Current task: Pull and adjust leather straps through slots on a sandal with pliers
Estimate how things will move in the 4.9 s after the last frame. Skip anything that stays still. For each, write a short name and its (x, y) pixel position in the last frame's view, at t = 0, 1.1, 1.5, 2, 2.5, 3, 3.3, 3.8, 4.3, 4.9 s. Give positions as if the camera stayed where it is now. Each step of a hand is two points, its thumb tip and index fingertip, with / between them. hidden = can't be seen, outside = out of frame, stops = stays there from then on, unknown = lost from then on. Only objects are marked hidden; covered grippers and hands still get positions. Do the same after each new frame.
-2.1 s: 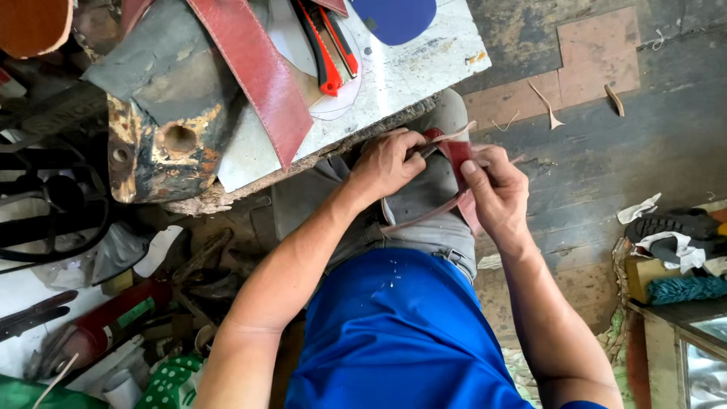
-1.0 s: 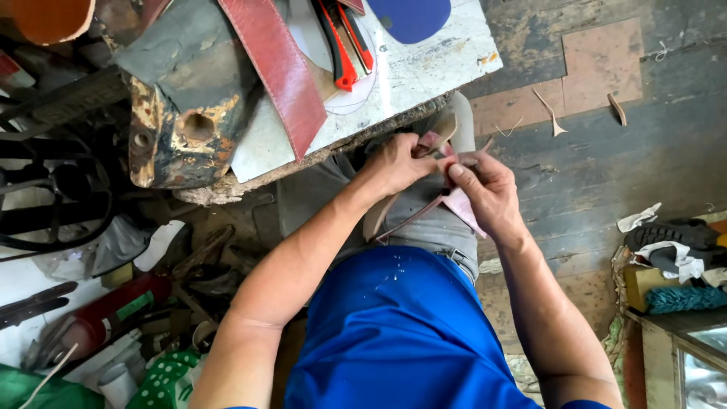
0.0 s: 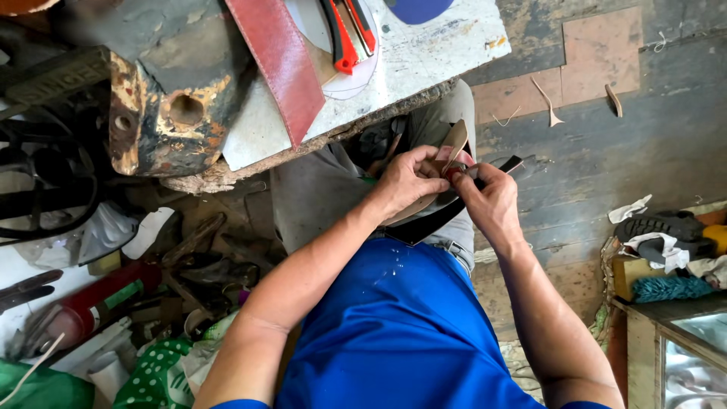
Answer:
tan sandal with red leather straps: (434, 182) (424, 186) (433, 185) (411, 173) (415, 155) (427, 161) (428, 151) (439, 148) (428, 171) (437, 207)
black-handled pliers: hidden outside outside outside (627, 3) (615, 123) (502, 152) (479, 180) (489, 188) (521, 241)
left hand: (452, 188)/(448, 160) (443, 176)/(431, 189) (431, 180)/(430, 189) (403, 158)/(417, 163) (411, 141)/(434, 126) (416, 146)/(432, 142) (413, 138)/(422, 133) (451, 120)/(463, 111) (443, 159)/(434, 174) (449, 225)/(441, 225)
right hand: (461, 176)/(463, 183) (450, 176)/(461, 196) outside outside outside/(699, 52) (575, 151)/(579, 157) (472, 173)/(484, 177) (449, 185)/(453, 196) (471, 198)/(473, 210) (526, 270)/(548, 266)

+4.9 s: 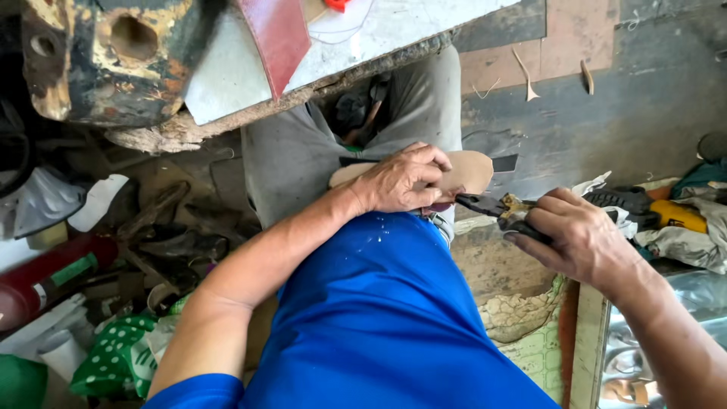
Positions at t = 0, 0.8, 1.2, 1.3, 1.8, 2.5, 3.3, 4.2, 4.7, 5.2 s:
tan sandal with red leather straps: (426, 176) (418, 177) (417, 179) (417, 178) (412, 134) (410, 131) (420, 132) (430, 124) (430, 127) (428, 121)
black-handled pliers: (509, 211) (479, 215) (477, 212) (480, 210) (467, 197) (444, 201) (446, 199) (446, 181) (440, 181) (434, 185)
left hand: (437, 194)/(429, 195) (429, 213)/(432, 189) (427, 213)/(438, 187) (431, 213)/(435, 191) (423, 174)/(398, 184) (422, 150)/(413, 182) (423, 144)/(421, 175) (441, 167)/(416, 172) (432, 161)/(412, 181) (409, 153)/(400, 171)
right hand: (513, 241)/(533, 237) (482, 242)/(506, 227) (488, 241)/(508, 229) (491, 233)/(501, 224) (464, 223)/(481, 237) (437, 221)/(460, 229) (452, 207)/(463, 237) (438, 196)/(441, 218) (435, 204)/(449, 220) (454, 182)/(452, 204)

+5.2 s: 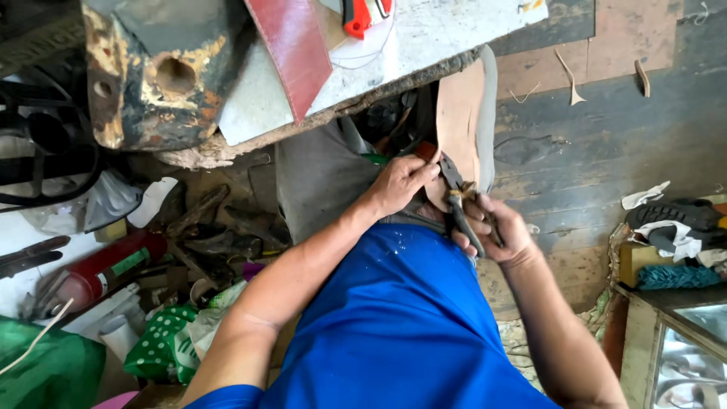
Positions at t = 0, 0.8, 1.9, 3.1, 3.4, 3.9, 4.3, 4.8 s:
tan sandal with red leather straps: (457, 134) (468, 129) (475, 128) (477, 140) (473, 127) (476, 134) (466, 143) (467, 156)
black-handled pliers: (461, 199) (462, 200) (462, 200) (471, 208) (469, 202) (469, 203) (529, 177) outside
left hand: (436, 166)/(427, 184) (447, 162)/(432, 183) (450, 161)/(436, 183) (450, 164)/(448, 183) (455, 163)/(445, 185) (448, 158)/(448, 179) (444, 170)/(424, 190) (443, 188)/(425, 186)
right hand: (481, 196)/(480, 219) (458, 213)/(466, 235) (463, 201)/(468, 226) (494, 202)/(490, 229) (469, 210)/(469, 240) (482, 198)/(491, 228) (528, 217)/(551, 234) outside

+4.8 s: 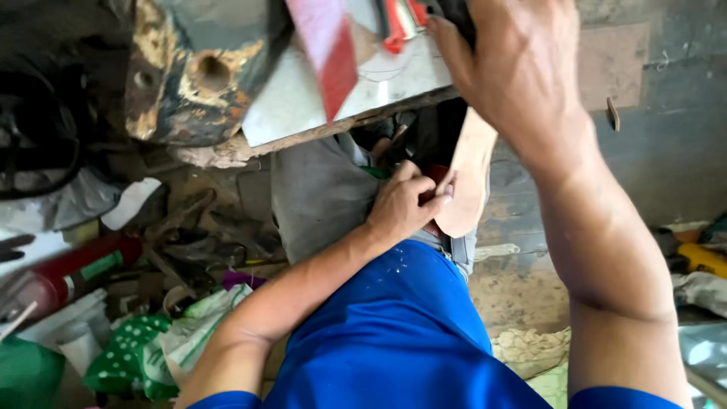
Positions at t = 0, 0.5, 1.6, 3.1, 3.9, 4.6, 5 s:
tan sandal with red leather straps: (469, 170) (477, 167) (494, 191) (464, 198) (472, 182) stops
black-handled pliers: (457, 14) (501, 54) stops
left hand: (445, 200)/(427, 197) (463, 227)/(461, 205) (507, 186)/(518, 162) (427, 175)/(425, 175) (464, 197)/(459, 194) (468, 200)/(462, 206) (474, 205)/(459, 219)
right hand: (441, 13)/(471, 9) (457, 192)/(490, 159) (521, 194)/(521, 154) (524, 173)/(508, 164) (505, 197)/(506, 196) (483, 187)/(490, 199) (477, 175)/(482, 200)

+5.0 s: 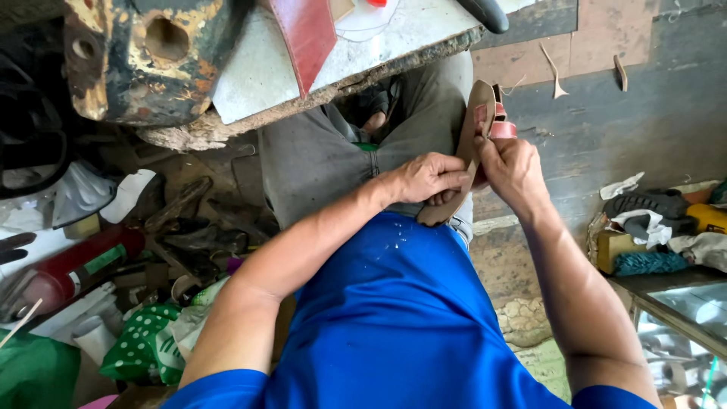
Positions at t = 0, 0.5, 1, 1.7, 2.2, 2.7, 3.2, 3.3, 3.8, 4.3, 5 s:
tan sandal with red leather straps: (468, 153) (463, 154) (522, 110) (603, 97) (544, 94) (465, 111) (454, 125) (451, 122) (456, 121) (458, 119) (449, 113)
left hand: (471, 176)/(457, 191) (460, 182)/(449, 193) (460, 234)/(437, 236) (375, 152)/(394, 147) (496, 108)/(510, 103) (446, 113)/(448, 108) (469, 133)/(467, 117) (459, 117)/(451, 102) (442, 135)/(435, 133) (433, 131)/(445, 112) (426, 115)/(431, 107)
right hand: (474, 143)/(479, 170) (473, 142)/(479, 170) (531, 118)/(548, 158) (652, 100)/(662, 138) (583, 107)/(534, 115) (515, 124)/(507, 127) (475, 122)/(478, 123) (475, 122)/(478, 124) (517, 119)/(513, 122) (463, 217)/(462, 209) (455, 139)/(452, 132)

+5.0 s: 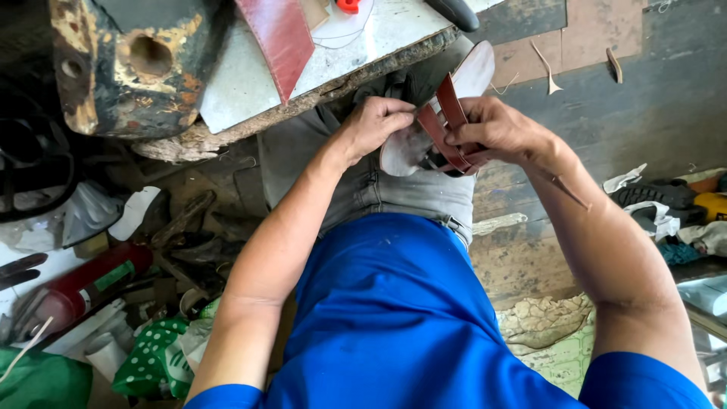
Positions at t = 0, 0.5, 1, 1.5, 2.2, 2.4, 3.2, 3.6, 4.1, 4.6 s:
tan sandal with red leather straps: (437, 114) (447, 122) (456, 135) (461, 138) (467, 140) (468, 140) (470, 139) (477, 140) (489, 143) (458, 140)
left hand: (415, 117)/(420, 109) (407, 152)/(416, 139) (420, 168)/(432, 160) (436, 178)/(437, 178) (455, 206)/(451, 190) (456, 207)/(452, 189) (454, 188)/(452, 185) (457, 191)/(460, 193) (452, 179)/(446, 186) (440, 177)/(431, 162)
right hand: (444, 139)/(441, 132) (421, 171)/(424, 168) (446, 184)/(450, 182) (459, 174)/(456, 172) (449, 196)/(455, 200) (448, 196)/(455, 201) (440, 189)/(446, 193) (455, 179)/(467, 190) (461, 161)/(468, 176) (464, 163)/(458, 168)

